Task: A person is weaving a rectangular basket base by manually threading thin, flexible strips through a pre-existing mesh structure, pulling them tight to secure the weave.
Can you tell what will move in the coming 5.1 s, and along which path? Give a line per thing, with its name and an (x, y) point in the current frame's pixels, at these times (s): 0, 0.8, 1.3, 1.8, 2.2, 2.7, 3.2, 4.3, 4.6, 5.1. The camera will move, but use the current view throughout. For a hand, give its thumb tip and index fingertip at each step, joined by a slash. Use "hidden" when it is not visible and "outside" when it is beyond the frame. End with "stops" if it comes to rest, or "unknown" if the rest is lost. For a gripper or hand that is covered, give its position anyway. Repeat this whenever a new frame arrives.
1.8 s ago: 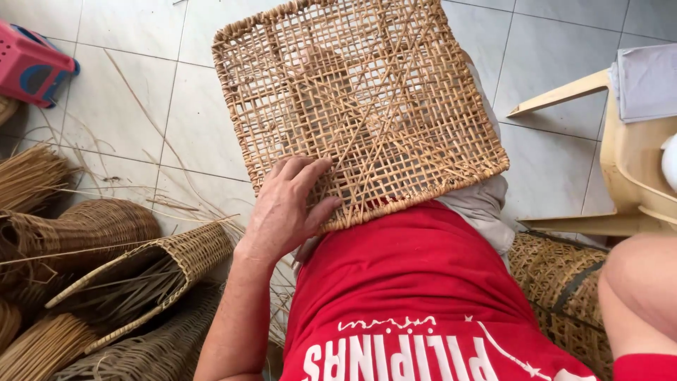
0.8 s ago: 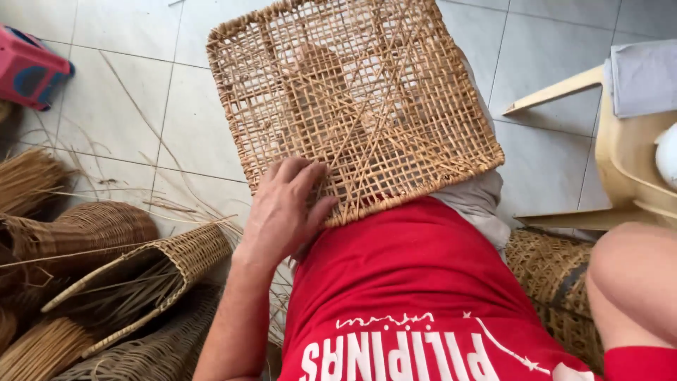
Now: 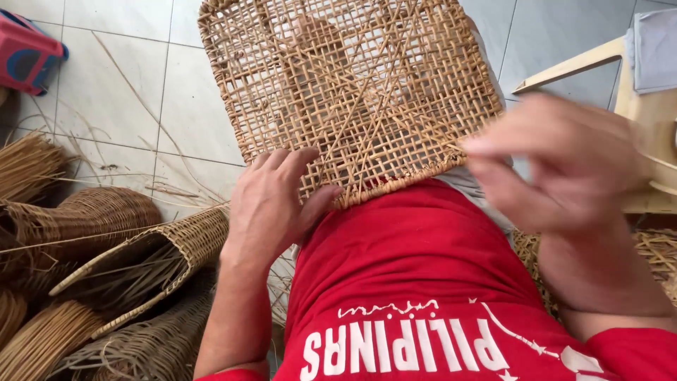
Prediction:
long thin rattan strip: hidden (269, 269) (316, 180) (446, 237) (413, 49) (358, 161) hidden (325, 152) (246, 181) (254, 205)
left hand: (341, 190)/(316, 157) (240, 337)/(265, 322) (197, 252)/(210, 247) (283, 209)/(288, 204) (367, 155)/(361, 157) (298, 192)/(301, 189) (176, 242)/(168, 219) (268, 211)/(279, 212) (190, 233)/(198, 225) (164, 280)/(174, 286)
right hand: (477, 157)/(473, 150) (353, 177)/(332, 145) (443, 118)/(455, 121) (443, 78)/(411, 82) (458, 175)/(455, 101) (427, 159)/(417, 145) (382, 129)/(349, 110) (440, 42)/(428, 59) (378, 109)/(352, 90) (342, 131)/(339, 126)

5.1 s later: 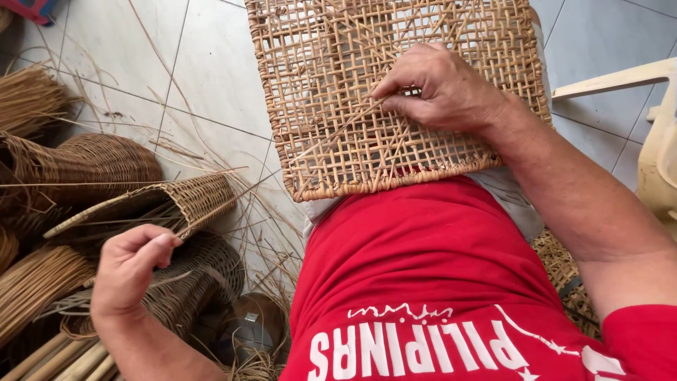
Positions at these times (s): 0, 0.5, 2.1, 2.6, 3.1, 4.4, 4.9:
rectangular woven rattan mesh panel: (400, 64) (397, 62) (411, 50) stops
long thin rattan strip: (275, 173) (333, 142) (434, 81) (405, 63) (424, 90) (463, 166) (439, 183)
left hand: (170, 237)/(179, 244) (292, 171)/(294, 151) (349, 126)/(345, 139) (339, 98)/(340, 107) (378, 107)/(374, 115) (444, 178)/(434, 147) (367, 204)/(366, 194)
right hand: (382, 108)/(379, 101) (384, 103)/(380, 95) outside/(588, 40) unknown

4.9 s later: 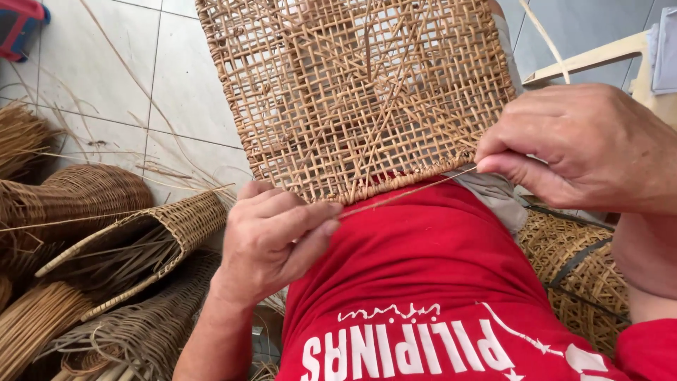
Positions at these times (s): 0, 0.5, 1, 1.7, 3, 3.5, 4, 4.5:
long thin rattan strip: (407, 193) (413, 155) (553, 34) (416, 171) (400, 165) (484, 53) (511, 70) (366, 39)
left hand: (337, 222)/(336, 211) (294, 164)/(281, 168) (406, 196)/(399, 139) (328, 181)/(319, 184) (360, 172)/(336, 188) (379, 165)/(370, 172) (375, 164)/(373, 161) (397, 170)/(395, 153)
right hand: (480, 163)/(483, 157) (503, 146)/(506, 143) (483, 162)/(491, 161) (497, 159)/(499, 156) (434, 157)/(424, 161) (398, 161)/(389, 164) (392, 150)/(383, 156) (393, 152)/(395, 159)

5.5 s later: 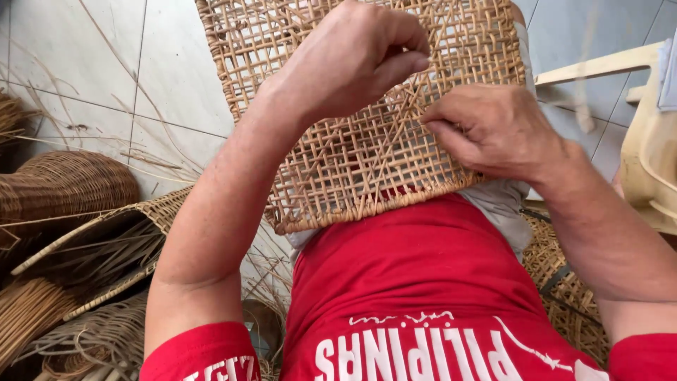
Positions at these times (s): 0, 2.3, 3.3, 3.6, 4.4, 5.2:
rectangular woven rattan mesh panel: (365, 85) (357, 38) (380, 69) (376, 57) (371, 68) (370, 46)
long thin rattan strip: (584, 95) (393, 33) (393, 33) (595, 90) (596, 31) (488, 239)
left hand: (428, 65)/(413, 74) outside outside outside (353, 34)/(356, 29) (361, 128)/(374, 106)
right hand: (430, 126)/(430, 126) outside (537, 90)/(532, 90) (487, 99)/(489, 113) (412, 61)/(420, 74) (412, 44)/(418, 51)

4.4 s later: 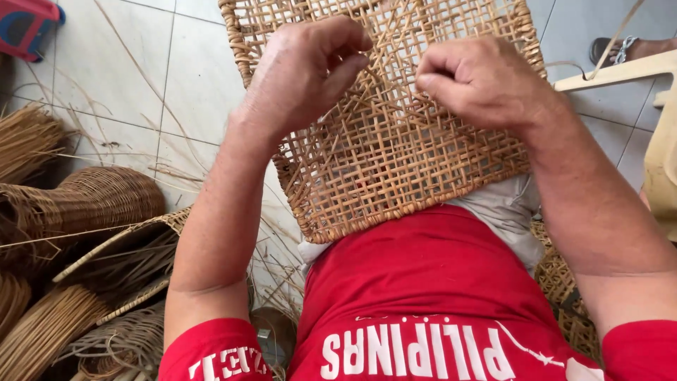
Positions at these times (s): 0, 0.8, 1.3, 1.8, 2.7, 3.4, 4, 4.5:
rectangular woven rattan mesh panel: (383, 90) (382, 68) (383, 70) (380, 72) (383, 68) (380, 67) (382, 73) (382, 75)
long thin rattan strip: (613, 42) (505, 252) (517, 267) (520, 273) (383, 111) (509, 284) stops
left hand: (365, 60)/(368, 55) (375, 146)/(387, 125) (396, 150)/(405, 136) (397, 155)/(406, 135) (372, 69)/(372, 61) (395, 113)/(397, 104) (400, 128)/(404, 116) (399, 127)/(402, 116)
right hand: (424, 80)/(432, 92) (423, 64)/(429, 70) (412, 66)/(421, 73) (410, 63)/(417, 69) (414, 55)/(418, 67) (412, 63)/(417, 69) (412, 63)/(414, 69) (408, 60)/(414, 62)

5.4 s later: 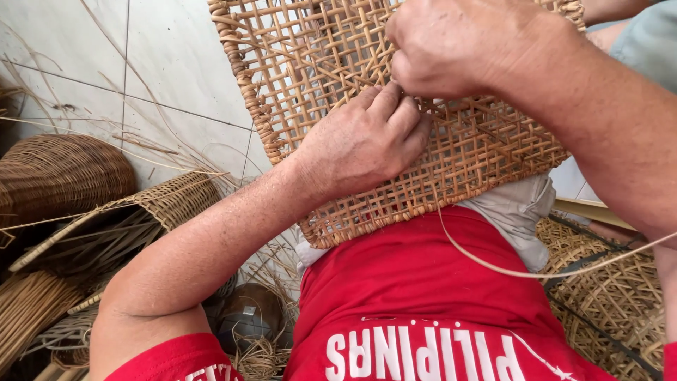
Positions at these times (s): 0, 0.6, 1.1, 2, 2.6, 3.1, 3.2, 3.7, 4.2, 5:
rectangular woven rattan mesh panel: (400, 66) (403, 66) (395, 74) (426, 84) stops
long thin rattan strip: (518, 274) (529, 273) (536, 273) (580, 74) (508, 177) (219, 58) (224, 57) (338, 305) (302, 275) outside
left hand: (415, 128)/(413, 123) (399, 147)/(427, 120) (398, 149)/(423, 123) (409, 75)/(404, 63) (385, 61)/(377, 76) (391, 49)/(379, 69) (389, 51)/(379, 70) (383, 56)/(371, 73) (392, 49)/(380, 67) (404, 72)/(403, 59)
right hand: (412, 56)/(430, 61) (422, 51)/(439, 49) (412, 63)/(430, 68) (427, 68)/(442, 83) (422, 59)/(437, 53) (420, 70)/(416, 37) (415, 59)/(412, 33) (408, 74)/(400, 66) (414, 57)/(410, 52) (427, 42)/(422, 33)

